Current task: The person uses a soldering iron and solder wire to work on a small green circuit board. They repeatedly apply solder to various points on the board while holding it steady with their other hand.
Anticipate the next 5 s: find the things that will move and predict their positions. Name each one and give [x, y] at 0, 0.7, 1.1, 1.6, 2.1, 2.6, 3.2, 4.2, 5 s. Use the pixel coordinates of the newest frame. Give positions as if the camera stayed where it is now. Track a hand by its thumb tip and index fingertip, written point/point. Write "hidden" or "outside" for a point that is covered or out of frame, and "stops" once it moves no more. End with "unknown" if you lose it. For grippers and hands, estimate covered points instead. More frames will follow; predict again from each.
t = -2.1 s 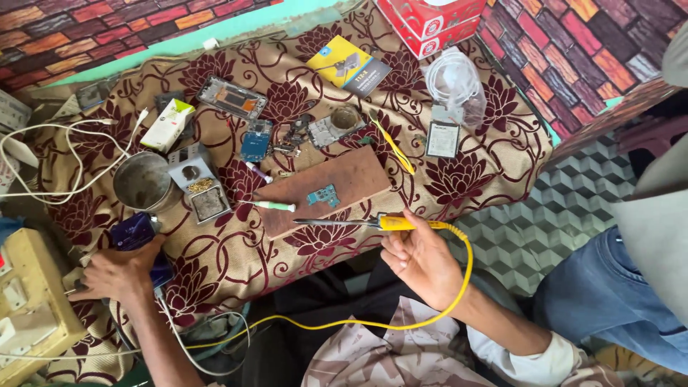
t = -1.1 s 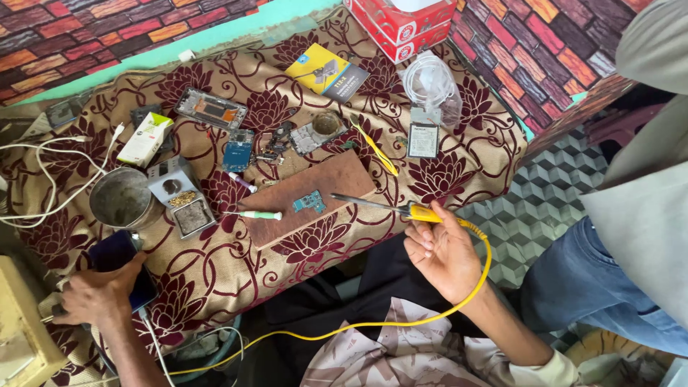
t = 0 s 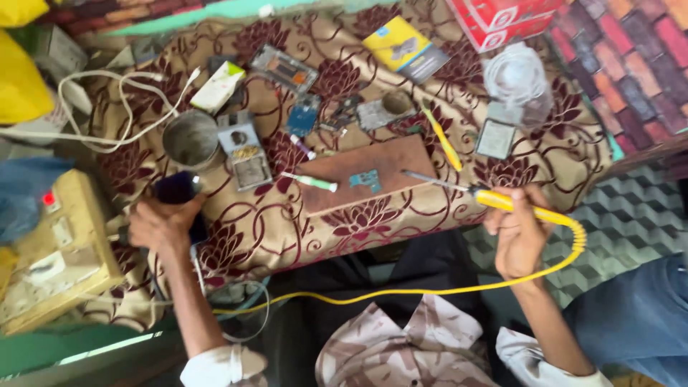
yellow soldering iron: [486, 197] [509, 203] [486, 196] [439, 129] [445, 125] [462, 171] [463, 179] [469, 181] [461, 178]
green and white precision screwdriver: [313, 182] [313, 182] [313, 182] [312, 177] [338, 169] [337, 172] [335, 171] [331, 180] [337, 178]
left hand: [202, 182]/[143, 187] [49, 239]/outside [310, 212]/[301, 191] [309, 194]/[315, 181] [331, 167]/[336, 164] [328, 171]/[337, 168] [325, 170]/[335, 170] [322, 179]/[330, 175] [333, 180]/[336, 173]
right hand: [522, 193]/[505, 194] [549, 206]/[522, 204] [496, 212]/[499, 198] [445, 132]/[443, 122] [470, 125]/[451, 124] [493, 160]/[466, 169] [486, 163]/[467, 172] [490, 165]/[469, 175] [494, 167]/[465, 172]

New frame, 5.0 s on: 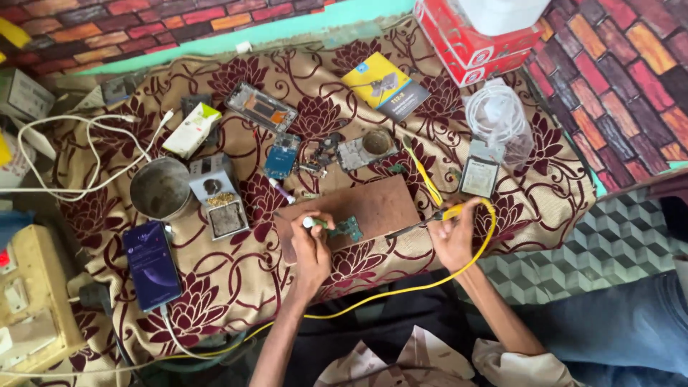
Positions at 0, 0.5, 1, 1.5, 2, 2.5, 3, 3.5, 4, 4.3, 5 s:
yellow soldering iron: [447, 214] [440, 220] [428, 226] [430, 224] [430, 226] [430, 229] [430, 229] [430, 231] [412, 233] [388, 244] [435, 190]
left hand: [314, 225]/[318, 217] [316, 224]/[317, 215] [314, 227]/[319, 218] [314, 226]/[318, 216] [313, 223]/[316, 210] [314, 224]/[316, 208] [314, 221]/[315, 204] [316, 221]/[318, 205] stops
right hand: [480, 203]/[452, 208] [473, 207]/[448, 214] [453, 215]/[434, 223] [462, 214]/[441, 220] [461, 216]/[439, 222] [454, 216]/[438, 228] [458, 217]/[437, 228] [448, 217]/[436, 229] [430, 214]/[420, 226] [377, 229]/[397, 247] [450, 185]/[448, 194]

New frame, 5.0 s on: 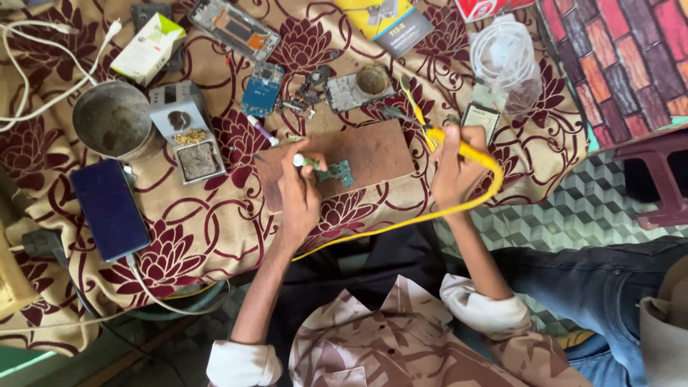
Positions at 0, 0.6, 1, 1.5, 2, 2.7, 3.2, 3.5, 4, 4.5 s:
yellow soldering iron: [434, 134] [422, 77] [413, 73] [413, 55] [406, 43] [397, 32] [437, 117] [429, 154] [427, 163] [421, 171]
green and white precision screwdriver: [310, 163] [314, 161] [311, 155] [308, 153] [307, 151] [307, 150] [303, 154] [301, 157] stops
left hand: [302, 166]/[306, 141] [306, 161]/[309, 137] [304, 160]/[307, 133] [304, 155]/[307, 134] [303, 151]/[307, 131] [301, 153]/[305, 132] [298, 154]/[304, 138] [298, 157]/[301, 145] stops
right hand: [453, 130]/[447, 141] [429, 58]/[432, 79] [424, 48]/[429, 75] [410, 40]/[414, 53] [398, 39]/[397, 38] [378, 22]/[388, 31] [457, 124]/[445, 108] [451, 142]/[429, 151] [452, 156]/[431, 158] [445, 163]/[426, 165]

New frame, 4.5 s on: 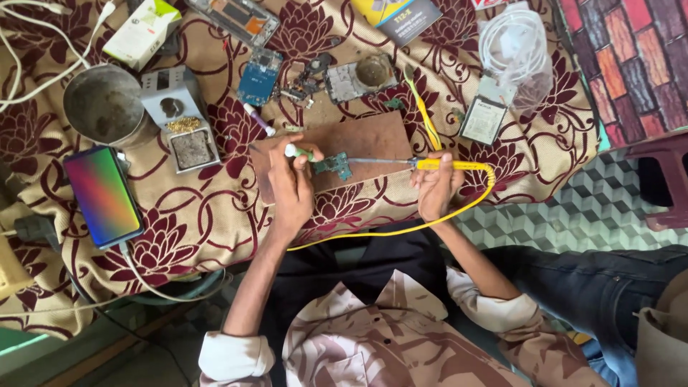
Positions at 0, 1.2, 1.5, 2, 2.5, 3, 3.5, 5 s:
yellow soldering iron: [425, 164] [424, 164] [424, 167] [419, 166] [398, 166] [433, 152] [430, 159] [429, 157]
left hand: [298, 151]/[301, 137] [297, 152]/[301, 137] [297, 152]/[303, 136] [305, 151]/[308, 135] [307, 158]/[316, 139] [304, 153]/[309, 137] stops
right hand: [449, 157]/[430, 159] [445, 155]/[431, 162] [442, 155]/[430, 165] [437, 153]/[430, 161] [405, 154]/[410, 164] [464, 142]/[449, 147] [457, 150]/[441, 152] [458, 146]/[441, 149]

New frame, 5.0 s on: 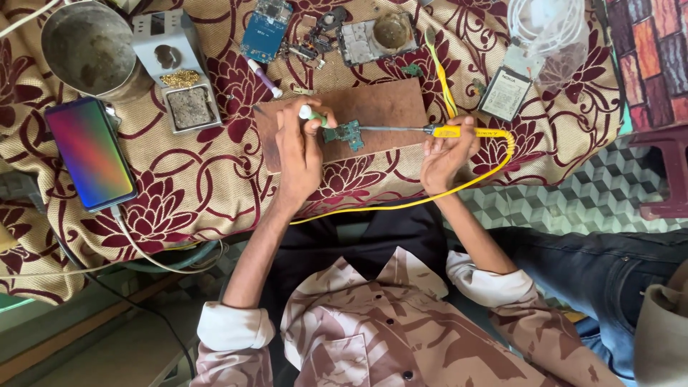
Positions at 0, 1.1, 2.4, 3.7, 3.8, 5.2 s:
yellow soldering iron: [442, 131] [429, 137] [431, 136] [429, 132] stops
right hand: [475, 120]/[456, 122] [457, 127]/[439, 134] [459, 127]/[442, 130] [458, 123]/[439, 128] stops

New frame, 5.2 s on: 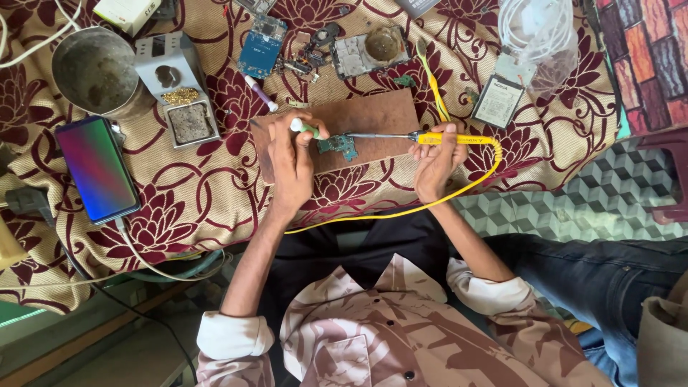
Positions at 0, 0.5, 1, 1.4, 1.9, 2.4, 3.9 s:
yellow soldering iron: [426, 138] [420, 142] [427, 142] [425, 144] [424, 140] [424, 138] [399, 114]
green and white precision screwdriver: [308, 129] [309, 130] [306, 128] [301, 129] [302, 124] [305, 124] [317, 108]
left hand: [304, 127]/[311, 116] [303, 129]/[308, 112] [306, 126]/[307, 105] [302, 127]/[301, 106] [299, 124]/[300, 103] [304, 122]/[303, 102] [312, 105]/[317, 91]
right hand: [453, 130]/[435, 134] [448, 132]/[428, 135] [456, 132]/[438, 135] [449, 134]/[440, 136] [449, 127]/[436, 136] [449, 123]/[439, 134] [395, 103]/[402, 113]

